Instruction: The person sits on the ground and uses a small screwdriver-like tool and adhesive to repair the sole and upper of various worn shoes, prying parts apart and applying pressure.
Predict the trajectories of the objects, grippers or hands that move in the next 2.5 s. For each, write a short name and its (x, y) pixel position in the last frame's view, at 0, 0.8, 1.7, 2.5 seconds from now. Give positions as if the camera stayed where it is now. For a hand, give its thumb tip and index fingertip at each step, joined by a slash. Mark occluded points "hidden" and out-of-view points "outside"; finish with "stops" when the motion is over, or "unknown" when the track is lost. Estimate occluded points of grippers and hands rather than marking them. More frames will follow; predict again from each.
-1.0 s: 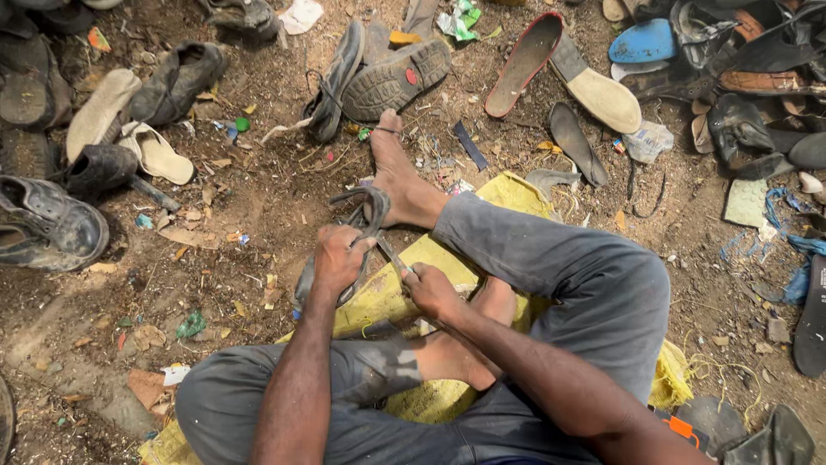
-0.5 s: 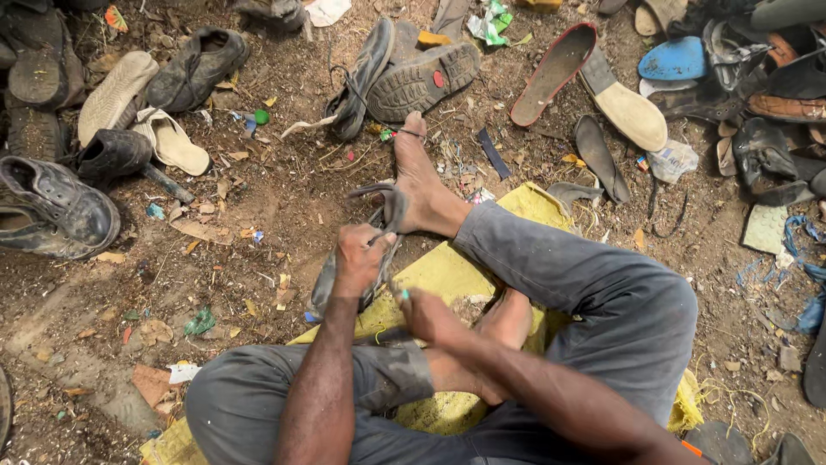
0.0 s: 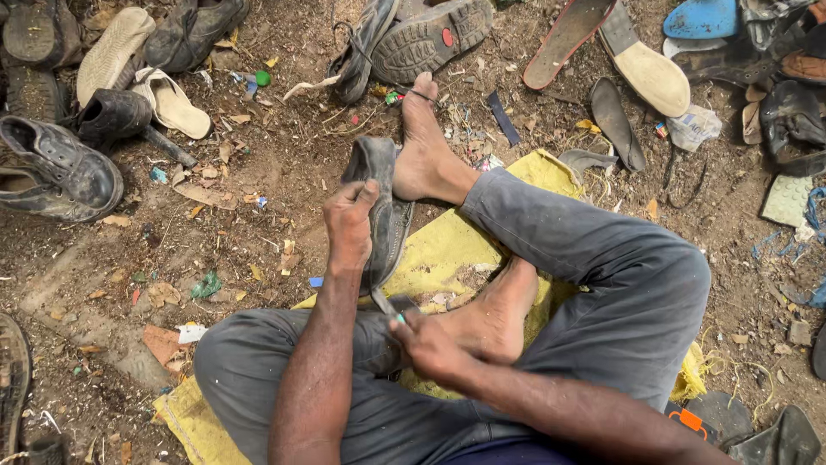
worn dark grey leather shoe: (379, 217) (364, 246) (362, 250) (290, 252)
small blade tool with teal handle: (391, 310) (411, 229) (397, 250) (366, 288)
left hand: (375, 183)/(381, 189) (336, 226)/(304, 198) (339, 218)/(314, 209) (257, 247)/(248, 249)
right hand: (392, 314)/(393, 326) (412, 239)/(412, 246) (397, 250)/(403, 254) (372, 293)/(379, 291)

